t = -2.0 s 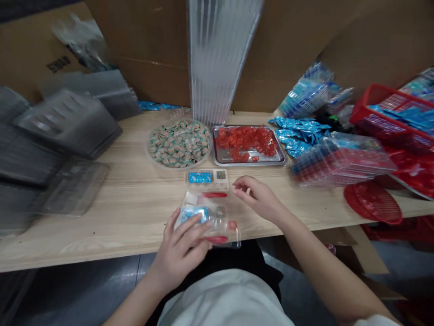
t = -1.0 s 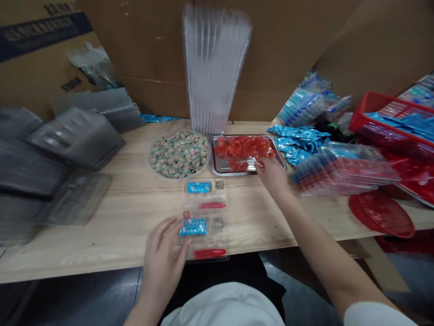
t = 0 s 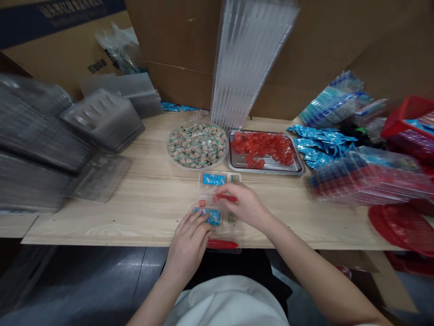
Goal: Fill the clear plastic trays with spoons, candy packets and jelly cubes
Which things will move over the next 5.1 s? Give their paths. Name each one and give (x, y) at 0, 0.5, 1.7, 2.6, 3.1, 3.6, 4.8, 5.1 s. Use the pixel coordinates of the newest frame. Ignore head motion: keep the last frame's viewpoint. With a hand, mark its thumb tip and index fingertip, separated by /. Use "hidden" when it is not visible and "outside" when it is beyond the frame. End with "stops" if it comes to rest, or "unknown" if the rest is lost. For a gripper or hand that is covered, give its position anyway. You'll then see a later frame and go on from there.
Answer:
red jelly cube: (216, 197) (218, 200) (208, 204) (214, 208) stops
red jelly cube: hidden hidden hidden hidden hidden (245, 203) (272, 203) (254, 233)
left hand: (205, 232)/(212, 231) (206, 231)/(213, 225) (208, 241)/(215, 239) (215, 238)/(220, 236) (216, 238)/(220, 238) (245, 201)/(245, 197) (277, 203)/(270, 208) (248, 239)/(245, 236)
right hand: (221, 200)/(214, 198) (220, 204)/(214, 200) (213, 211)/(211, 211) (229, 210)/(222, 208) (258, 165)/(257, 167) (257, 203)/(253, 208) (282, 202)/(273, 202) (262, 235)/(257, 230)

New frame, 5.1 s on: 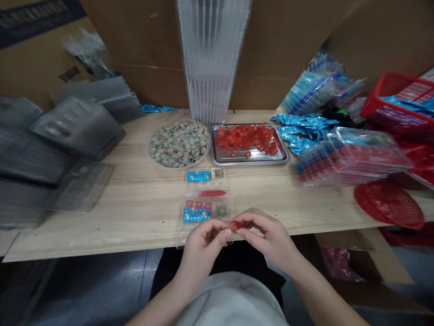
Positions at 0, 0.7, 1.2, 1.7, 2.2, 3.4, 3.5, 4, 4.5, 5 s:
clear plastic jelly insert tray: (206, 216) (206, 217) (206, 216) (206, 216) (206, 216) (215, 235) (216, 238) (202, 239) (206, 231) (206, 231)
red jelly cube: (189, 204) (189, 204) (189, 204) (189, 204) (189, 204) (185, 202) (183, 210) (179, 236) (181, 233) (183, 230)
red jelly cube: (199, 205) (199, 205) hidden hidden hidden (196, 208) (195, 214) (191, 235) (193, 229) (193, 229)
red jelly cube: (208, 206) (208, 206) hidden hidden hidden (209, 213) (207, 225) (202, 234) (203, 229) (203, 229)
red jelly cube: (234, 225) (218, 208) hidden hidden hidden (224, 219) (221, 222) (213, 233) (213, 228) (213, 228)
red jelly cube: hidden hidden (227, 204) (224, 211) (217, 221) (239, 228) (235, 229) (224, 231) (223, 227) (223, 227)
left hand: (227, 231)/(225, 229) (202, 238)/(210, 234) (223, 211)/(222, 200) (223, 211)/(219, 202) (222, 218)/(217, 215) (182, 257)/(204, 259) (183, 239)/(197, 237) (179, 229)/(171, 213) (185, 220)/(185, 204) (140, 148)/(141, 146)
right hand: (240, 227)/(235, 222) (248, 153)/(248, 151) (234, 202)/(234, 200) (231, 218)/(222, 203) (227, 235)/(220, 218) (242, 269)/(223, 221) (241, 247)/(223, 224) (228, 228)/(227, 216) (239, 196)/(237, 192) (251, 177)/(250, 175)

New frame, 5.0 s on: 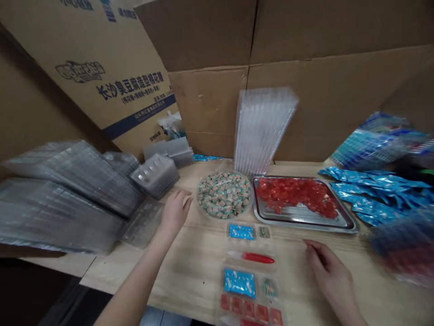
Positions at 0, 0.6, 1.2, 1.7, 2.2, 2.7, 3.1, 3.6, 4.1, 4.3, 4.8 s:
clear plastic jelly insert tray: hidden (219, 192) (241, 272) (250, 253) (254, 283) (255, 279) (252, 300) (252, 297) (256, 301) stops
red jelly cube: hidden hidden hidden hidden hidden (339, 211) (281, 295) stops
red jelly cube: hidden hidden hidden hidden hidden hidden hidden (312, 223) (291, 265) (282, 270) (280, 280)
left hand: (195, 198)/(195, 195) (200, 217)/(206, 216) (235, 267)/(229, 247) (271, 246)/(275, 237) (276, 224)/(281, 225) (265, 254)/(275, 239) outside/(258, 305) outside/(260, 307) (281, 279)/(278, 260) (289, 279)/(284, 263) (283, 287)/(281, 272)
right hand: (308, 248)/(304, 242) (309, 242)/(298, 237) (299, 282)/(286, 269) (290, 198)/(291, 193) (291, 206)/(291, 196) (334, 215)/(332, 212) (281, 298)/(278, 300) (299, 227)/(300, 227) (299, 260)/(295, 261) (290, 278)/(284, 272) (286, 288)/(277, 277)

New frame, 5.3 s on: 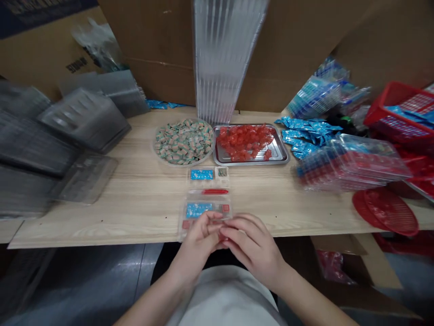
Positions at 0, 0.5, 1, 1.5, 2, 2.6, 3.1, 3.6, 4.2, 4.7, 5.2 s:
red jelly cube: hidden hidden (262, 155) hidden hidden (208, 209) stops
red jelly cube: hidden hidden hidden hidden hidden hidden (227, 197) (215, 202) hidden hidden (200, 208)
left hand: (225, 229)/(224, 219) (203, 239)/(210, 233) (204, 238)/(212, 232) (199, 239)/(211, 232) (198, 238)/(209, 232) (202, 239)/(211, 231) (226, 205)/(225, 191) (218, 202)/(215, 199) (198, 225)/(201, 219) (192, 240)/(200, 237) (193, 239)/(201, 236)
right hand: (230, 240)/(222, 231) (218, 207)/(215, 205) (259, 158)/(257, 156) (207, 208)/(206, 208) (206, 215)/(201, 214) (258, 153)/(257, 149) (230, 204)/(226, 200) (231, 213)/(227, 198) (227, 203)/(223, 198) (198, 211)/(199, 208) (240, 158)/(241, 156)

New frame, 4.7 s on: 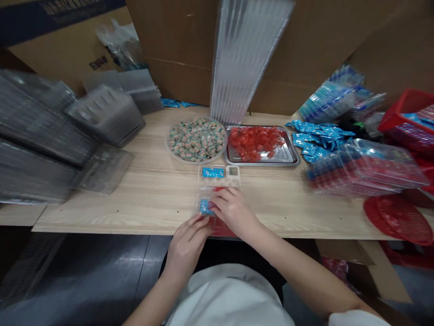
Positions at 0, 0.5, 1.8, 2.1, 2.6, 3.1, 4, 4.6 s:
clear plastic jelly insert tray: (217, 216) (222, 214) (221, 214) (221, 214) (221, 214) (221, 214) (221, 210) (224, 182)
red jelly cube: (239, 206) (239, 206) (239, 206) (239, 206) (239, 206) (239, 206) (239, 206) (238, 181)
red jelly cube: (230, 206) (230, 206) (230, 206) (230, 206) (230, 206) hidden hidden (227, 182)
red jelly cube: (223, 205) (223, 205) hidden hidden hidden hidden hidden (220, 184)
red jelly cube: hidden (212, 204) hidden hidden hidden hidden hidden (208, 186)
red jelly cube: hidden (254, 155) (231, 202) (220, 200) (240, 197) (268, 209) hidden hidden
left hand: (205, 234)/(212, 232) (205, 234)/(213, 231) (229, 207)/(231, 199) (223, 199)/(220, 196) (241, 200)/(234, 195) (273, 207)/(264, 204) (199, 235)/(207, 233) (203, 170)/(201, 170)
right hand: (210, 207)/(211, 204) (252, 158)/(252, 156) (237, 204)/(229, 202) (237, 199)/(231, 198) (423, 212)/(403, 209) (421, 217)/(422, 217) (202, 205)/(203, 205) (250, 179)/(246, 174)

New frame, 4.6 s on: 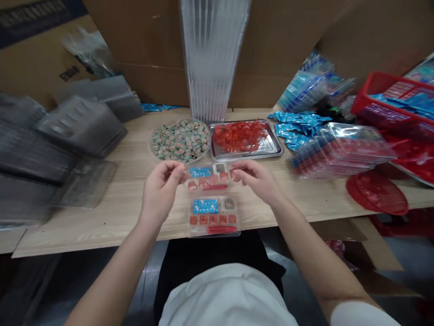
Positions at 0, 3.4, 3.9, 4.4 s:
stack of filled clear trays: (342, 150) (348, 153) (290, 179) (303, 175)
left hand: (182, 170)/(183, 171) (370, 125)/(353, 137) unknown
right hand: (233, 174)/(230, 169) (366, 151)/(351, 157) (341, 177)/(311, 180) (331, 154)/(306, 135)

